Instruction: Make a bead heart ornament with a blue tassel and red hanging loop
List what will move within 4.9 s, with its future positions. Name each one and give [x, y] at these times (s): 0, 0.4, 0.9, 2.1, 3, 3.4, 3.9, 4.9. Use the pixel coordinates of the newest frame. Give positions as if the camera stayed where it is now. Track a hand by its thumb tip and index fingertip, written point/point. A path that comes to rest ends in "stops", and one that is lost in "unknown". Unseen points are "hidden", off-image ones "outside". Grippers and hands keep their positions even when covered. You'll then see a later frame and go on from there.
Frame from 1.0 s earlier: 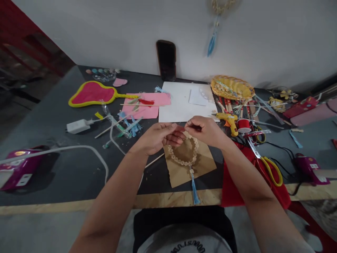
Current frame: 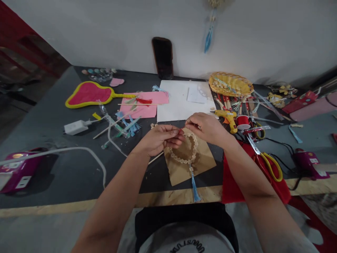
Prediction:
thin red string: [184, 127] [184, 127] [182, 119] [187, 112] [181, 118] [181, 116] [181, 113] [188, 122]
left hand: [180, 132]/[182, 133] [183, 133]/[181, 134] [168, 122]/[167, 124] [159, 114]/[157, 119] [164, 115]/[160, 109] [164, 114]/[157, 117] [164, 116]/[159, 121] [176, 128]/[175, 128]
right hand: [186, 126]/[187, 127] [186, 125]/[187, 128] [198, 118]/[196, 121] [202, 112]/[204, 113] [199, 117]/[198, 118] [199, 114]/[202, 115] [204, 105]/[205, 107] [205, 99]/[207, 104]

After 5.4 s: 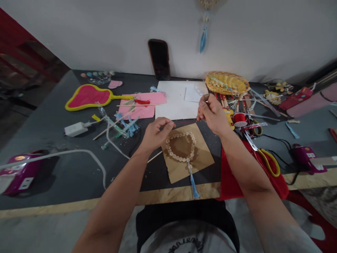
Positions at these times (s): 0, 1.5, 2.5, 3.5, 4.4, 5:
thin red string: [186, 124] [188, 134] [172, 114] [185, 126] [185, 120] [183, 118]
left hand: [174, 125]/[174, 127] [175, 125]/[174, 120] [171, 119]/[171, 120] [185, 131]/[184, 131] [182, 129]/[180, 130] [182, 128]/[177, 131]
right hand: [199, 99]/[202, 104] [190, 117]/[192, 119] [175, 127]/[177, 130] [182, 116]/[188, 118] [189, 111]/[190, 113] [193, 108]/[189, 107]

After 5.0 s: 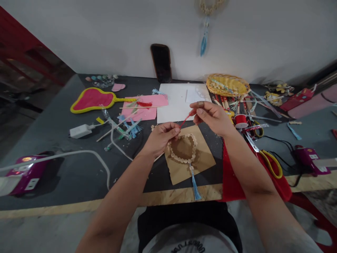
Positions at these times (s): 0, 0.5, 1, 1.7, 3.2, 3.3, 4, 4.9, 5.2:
thin red string: [185, 120] [186, 120] [186, 119] [181, 119] [186, 123] [187, 125] [181, 130] [186, 130] [187, 130]
left hand: [184, 129]/[179, 133] [177, 126]/[177, 127] [176, 126]/[177, 127] [176, 132]/[178, 134] [184, 132]/[180, 135] [184, 131]/[183, 130] [183, 129]/[182, 133] [186, 135]/[185, 135] [184, 131]/[181, 133]
right hand: [195, 110]/[190, 108] [193, 107]/[194, 118] [190, 112]/[195, 117] [189, 110]/[189, 115] [191, 110]/[193, 118] [188, 113]/[191, 119] [180, 124]/[184, 128] [188, 117]/[193, 121] [186, 118]/[190, 122]

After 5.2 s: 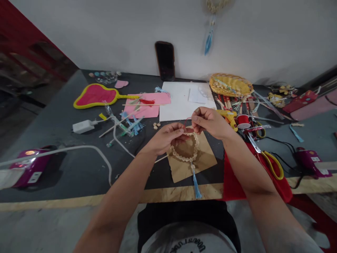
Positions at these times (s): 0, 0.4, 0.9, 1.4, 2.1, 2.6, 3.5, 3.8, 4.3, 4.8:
thin red string: [190, 129] [191, 126] [188, 122] [191, 124] [191, 120] [189, 120] [183, 130] [185, 129] [184, 129] [185, 126]
left hand: [187, 129]/[184, 132] [189, 131]/[188, 131] [185, 128]/[183, 129] [190, 133]/[188, 135] [187, 129]/[184, 131] [182, 126]/[174, 125] [174, 118]/[169, 120] [187, 129]/[181, 127] [185, 129]/[178, 111] [183, 125]/[176, 110]
right hand: [190, 116]/[193, 120] [191, 115]/[195, 118] [193, 113]/[196, 115] [194, 115]/[196, 111] [198, 111]/[200, 110] [198, 111]/[196, 113] [193, 126]/[194, 128] [186, 127]/[187, 128] [186, 125]/[188, 128] [189, 117]/[188, 122]

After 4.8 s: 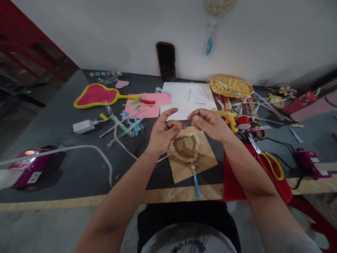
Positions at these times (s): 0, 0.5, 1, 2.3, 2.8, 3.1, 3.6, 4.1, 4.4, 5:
thin red string: [186, 126] [183, 126] [184, 127] [175, 123] [184, 127] [183, 128] [186, 128] [186, 127] [186, 127] [185, 120]
left hand: [185, 126]/[177, 111] [184, 124]/[176, 112] [185, 125]/[177, 115] [152, 109]/[144, 109] [185, 127]/[176, 115] [186, 129]/[178, 116] [187, 127]/[188, 132] [186, 129]/[188, 134] [186, 131]/[190, 134] [174, 119]/[175, 117]
right hand: [191, 118]/[190, 122] [184, 126]/[186, 127] [185, 123]/[186, 125] [192, 112]/[196, 116] [184, 123]/[186, 126] [184, 127]/[185, 129] [187, 122]/[189, 125] [186, 119]/[196, 132] [187, 123]/[194, 129] [192, 117]/[194, 121]

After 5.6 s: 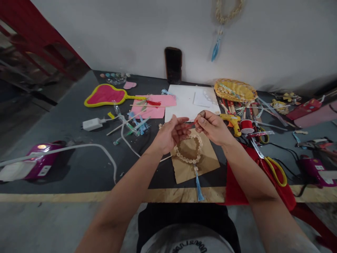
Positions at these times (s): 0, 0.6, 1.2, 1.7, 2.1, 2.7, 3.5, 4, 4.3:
thin red string: [190, 122] [192, 118] [191, 124] [191, 123] [189, 121] [191, 117] [211, 114] stops
left hand: [179, 114]/[187, 121] [185, 126]/[181, 124] [190, 128]/[187, 123] [189, 125]/[185, 128] [183, 122]/[179, 122] [186, 115]/[180, 118] [188, 127]/[186, 132] [183, 135]/[180, 136] [178, 130]/[175, 131]
right hand: [198, 118]/[198, 123] [202, 113]/[203, 119] [196, 119]/[198, 123] [197, 118]/[199, 122] [194, 120]/[197, 123] [202, 114]/[197, 113] [252, 88]/[244, 98] [271, 83]/[263, 94] [274, 83]/[265, 94]

